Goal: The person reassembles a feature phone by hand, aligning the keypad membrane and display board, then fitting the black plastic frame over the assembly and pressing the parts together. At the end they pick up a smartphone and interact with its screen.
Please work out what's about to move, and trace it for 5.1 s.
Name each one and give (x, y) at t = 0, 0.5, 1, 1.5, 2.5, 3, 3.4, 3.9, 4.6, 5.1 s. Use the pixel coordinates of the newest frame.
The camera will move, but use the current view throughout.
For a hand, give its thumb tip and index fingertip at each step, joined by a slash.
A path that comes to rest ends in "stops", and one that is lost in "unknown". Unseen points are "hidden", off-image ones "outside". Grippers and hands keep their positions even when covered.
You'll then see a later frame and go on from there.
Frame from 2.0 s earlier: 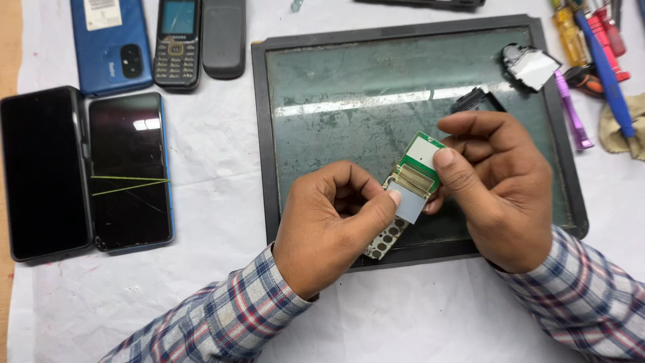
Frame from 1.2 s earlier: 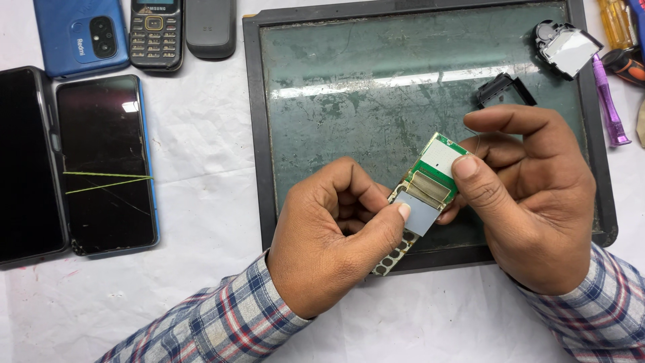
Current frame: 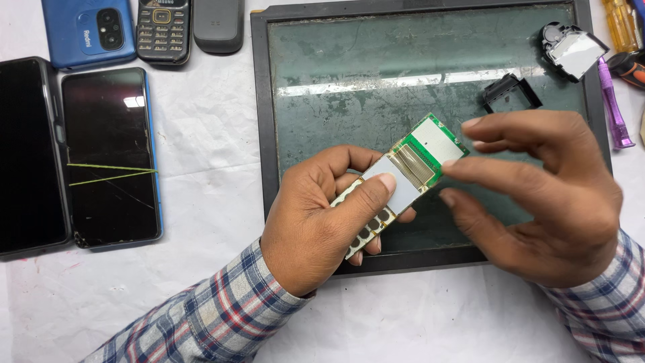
left hand: (386, 176)/(393, 172) (390, 183)/(396, 168) (398, 190)/(404, 173) (403, 195)/(409, 176) (396, 193)/(404, 176) (397, 194)/(402, 179) (396, 197)/(402, 181) (395, 193)/(402, 179) (396, 197)/(404, 182) (397, 197)/(405, 175)
right hand: (447, 190)/(453, 161) (437, 187)/(444, 176) (426, 184)/(456, 175) (427, 190)/(457, 176) (452, 193)/(451, 174) (445, 196)/(441, 177) (459, 196)/(452, 173) (453, 195)/(449, 178) (443, 194)/(458, 179) (513, 163)/(490, 98)

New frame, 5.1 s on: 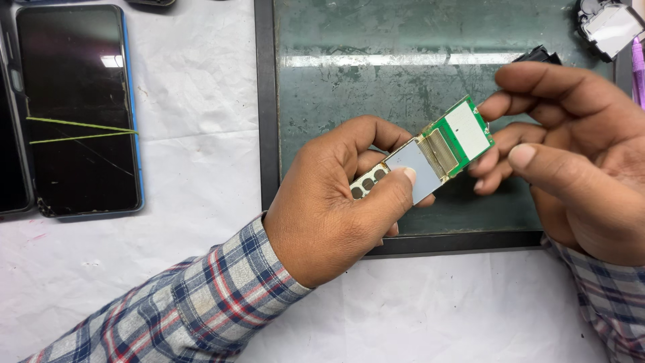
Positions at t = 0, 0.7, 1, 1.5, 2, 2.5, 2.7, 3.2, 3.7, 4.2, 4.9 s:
green circuit board with keypad contacts and attached LCD: (409, 171) (407, 169) (394, 148) (391, 147) (390, 148) (390, 147) (387, 150) (383, 147) (379, 155) (394, 139) (390, 146)
left hand: (406, 178)/(414, 155) (399, 175)/(399, 126) (412, 199)/(415, 166) (410, 197)/(415, 171) (408, 203)/(412, 182) (405, 194)/(409, 177) (407, 185)/(405, 170) (403, 185)/(397, 158) (369, 151)/(359, 140) (422, 192)/(418, 160) (414, 180)/(410, 162)
right hand: (527, 149)/(510, 77) (492, 163)/(464, 145) (480, 166)/(444, 142) (465, 189)/(436, 139) (455, 194)/(435, 143) (456, 191)/(436, 150) (451, 195)/(432, 154) (449, 201)/(428, 164) (450, 202)/(428, 166) (460, 188)/(438, 149) (453, 201)/(438, 154)

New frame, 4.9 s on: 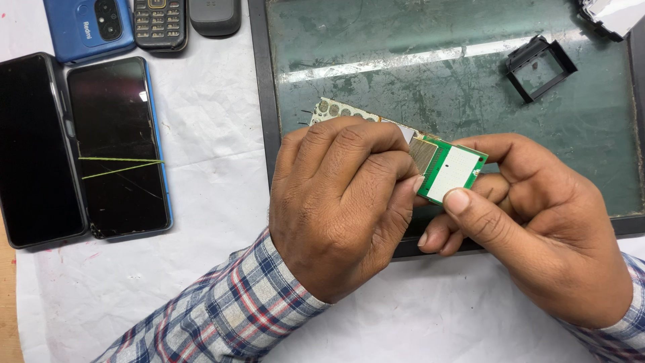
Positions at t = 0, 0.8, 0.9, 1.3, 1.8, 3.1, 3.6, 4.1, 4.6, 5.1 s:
green circuit board with keypad contacts and attached LCD: (393, 150) (386, 170) (384, 172) (380, 178) (401, 158) (399, 206) (383, 249) (406, 229) (417, 233) (417, 234)
small strip of clear tape: hidden (403, 158) (400, 157) (394, 153) hidden (267, 91) stops
left hand: (416, 183)/(408, 167) (398, 157)/(384, 149) (396, 152)/(381, 147) (385, 138)/(372, 135) (276, 56)/(269, 63) (326, 102)/(345, 131) (419, 241)/(385, 246) (412, 222)/(420, 238) (416, 248)/(439, 239) (435, 236)/(442, 248)
right hand: (465, 200)/(448, 154) (462, 209)/(441, 168) (460, 210)/(438, 171) (460, 210)/(438, 174) (476, 184)/(457, 150) (482, 193)/(449, 175) (462, 228)/(433, 208) (485, 201)/(453, 189) (471, 222)/(460, 199) (476, 228)/(463, 198)

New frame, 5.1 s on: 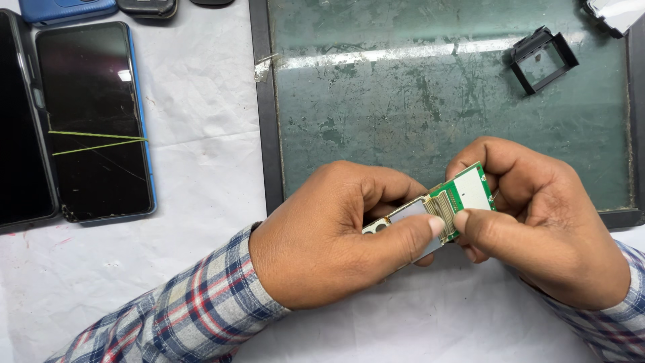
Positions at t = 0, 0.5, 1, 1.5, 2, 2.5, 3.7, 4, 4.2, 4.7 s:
green circuit board with keypad contacts and attached LCD: (411, 226) (409, 212) (409, 182) (405, 182) (400, 183) (406, 189) (413, 137) (404, 145) (404, 149) (394, 153)
left hand: (433, 227)/(436, 239) (413, 243)/(450, 215) (400, 201)/(425, 147) (408, 211)/(389, 205) (406, 193)/(373, 205) (404, 211)/(386, 202) (437, 199)/(422, 160) (438, 199)/(411, 181) (430, 193)/(415, 172) (428, 191)/(413, 175)
right hand: (467, 221)/(455, 191) (470, 182)/(454, 187) (479, 162)/(460, 162) (472, 167)/(454, 162) (469, 172)/(453, 169) (462, 187)/(459, 169) (461, 198)/(483, 166) (451, 204)/(473, 173) (448, 207)/(468, 177) (443, 207)/(460, 177)

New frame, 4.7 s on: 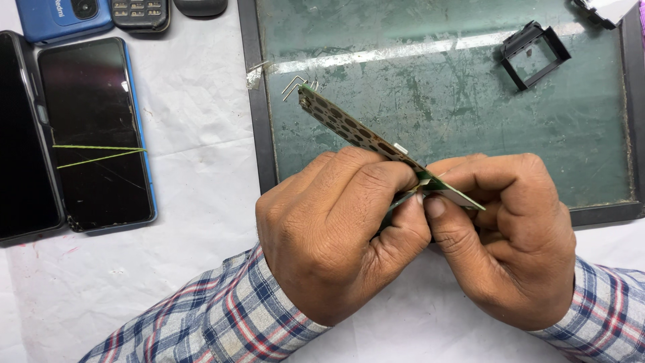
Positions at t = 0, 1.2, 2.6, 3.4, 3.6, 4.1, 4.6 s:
green circuit board with keypad contacts and attached LCD: (388, 153) (395, 154) (410, 179) (410, 183) (408, 182) (409, 181) (404, 167)
left hand: (421, 191)/(406, 176) (422, 192)/(414, 172) (430, 200)/(407, 195) (425, 200)/(408, 196) (422, 200)/(404, 196) (423, 202)/(405, 194) (416, 190)/(410, 192)
right hand: (441, 205)/(456, 175) (445, 192)/(449, 159) (440, 192)/(458, 173) (440, 197)/(458, 176) (439, 193)/(459, 178) (441, 194)/(460, 179) (458, 180)/(446, 169)

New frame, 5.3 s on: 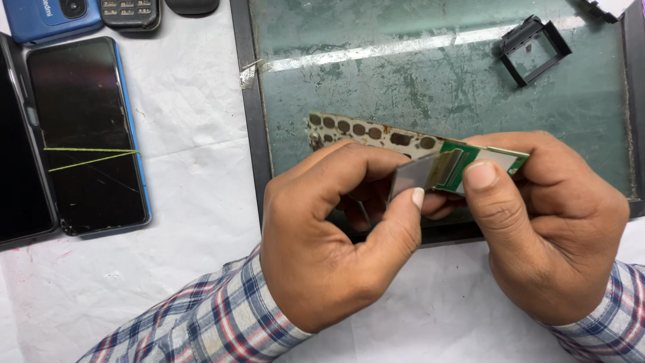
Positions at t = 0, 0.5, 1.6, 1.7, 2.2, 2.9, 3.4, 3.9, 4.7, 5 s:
green circuit board with keypad contacts and attached LCD: (411, 155) (413, 137) (393, 158) (378, 162) (394, 187) (394, 178) (392, 178) (380, 165) (375, 131) (378, 132)
left hand: (415, 199)/(415, 182) (441, 237)/(453, 183) (416, 182)/(423, 184) (398, 186)/(408, 170) (415, 199)/(410, 183) (408, 199)/(410, 192) (405, 200)/(409, 194) (398, 184)/(405, 173) (386, 161)/(401, 171) (392, 160)/(400, 165)
right hand: (476, 170)/(457, 156) (493, 172)/(478, 142) (488, 158)/(445, 134) (480, 165)/(445, 128) (491, 171)/(467, 151) (474, 176)/(451, 166) (491, 170)/(454, 166) (509, 178)/(449, 150) (497, 170)/(484, 124) (509, 144)/(509, 91)

